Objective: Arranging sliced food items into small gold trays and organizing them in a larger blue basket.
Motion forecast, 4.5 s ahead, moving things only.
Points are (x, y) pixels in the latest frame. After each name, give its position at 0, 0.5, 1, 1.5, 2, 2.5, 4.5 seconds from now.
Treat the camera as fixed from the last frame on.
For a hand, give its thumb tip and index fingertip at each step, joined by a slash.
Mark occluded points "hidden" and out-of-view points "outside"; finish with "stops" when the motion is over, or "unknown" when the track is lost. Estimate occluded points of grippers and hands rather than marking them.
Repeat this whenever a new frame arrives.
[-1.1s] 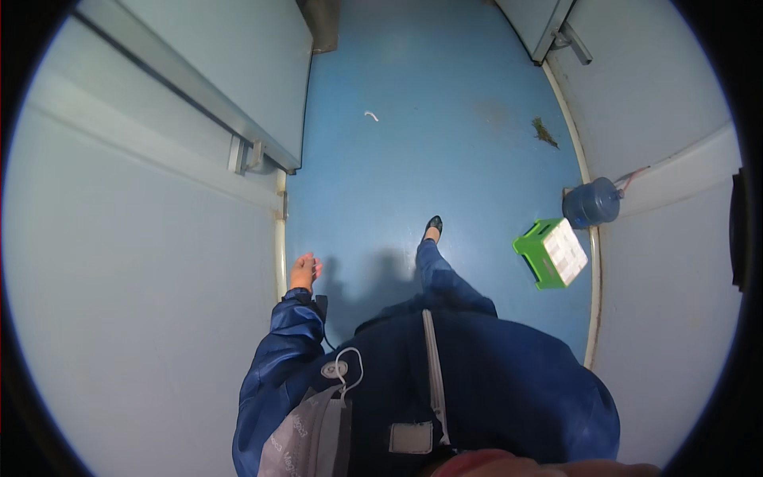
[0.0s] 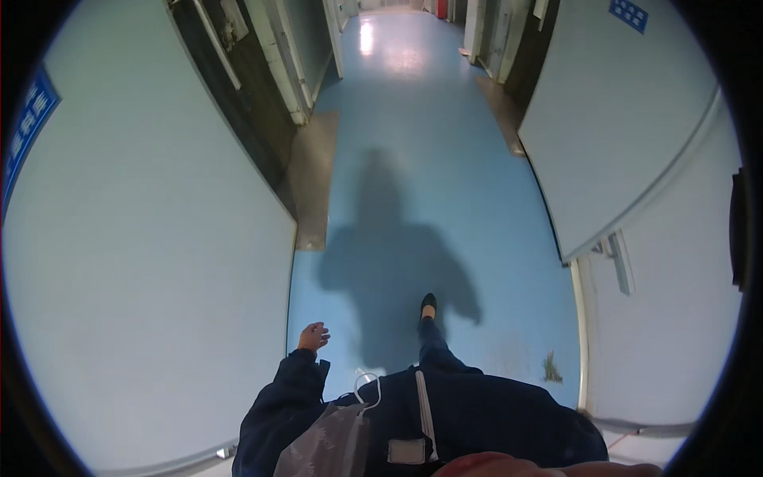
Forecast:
plain olive quilted curtain panel: (242, 107) (242, 107) (242, 107) (242, 107) (158, 103) (152, 179) hidden
torn olive curtain panel with window: (259, 74) (259, 74) (259, 74) (259, 74) (223, 62) (276, 63) hidden
left hand: (322, 327)/(323, 326) (308, 298)/(311, 301) (286, 161)/(292, 166) (233, 81)/(239, 84) (216, 86)/(217, 91) (154, 138)/(159, 139) (115, 208)/(117, 206)
right hand: (519, 389)/(517, 391) (464, 203)/(465, 205) (397, 140)/(396, 142) (329, 97)/(330, 97) (230, 97)/(230, 100) (233, 76)/(230, 73) (137, 152)/(139, 153)

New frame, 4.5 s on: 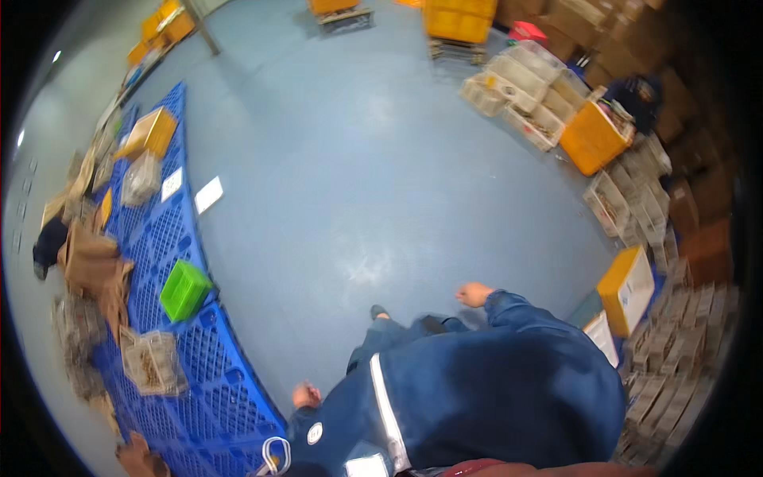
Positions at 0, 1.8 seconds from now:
left hand: (304, 375)/(310, 377) (237, 97)/(237, 101)
right hand: (459, 297)/(458, 294) (310, 26)/(311, 27)

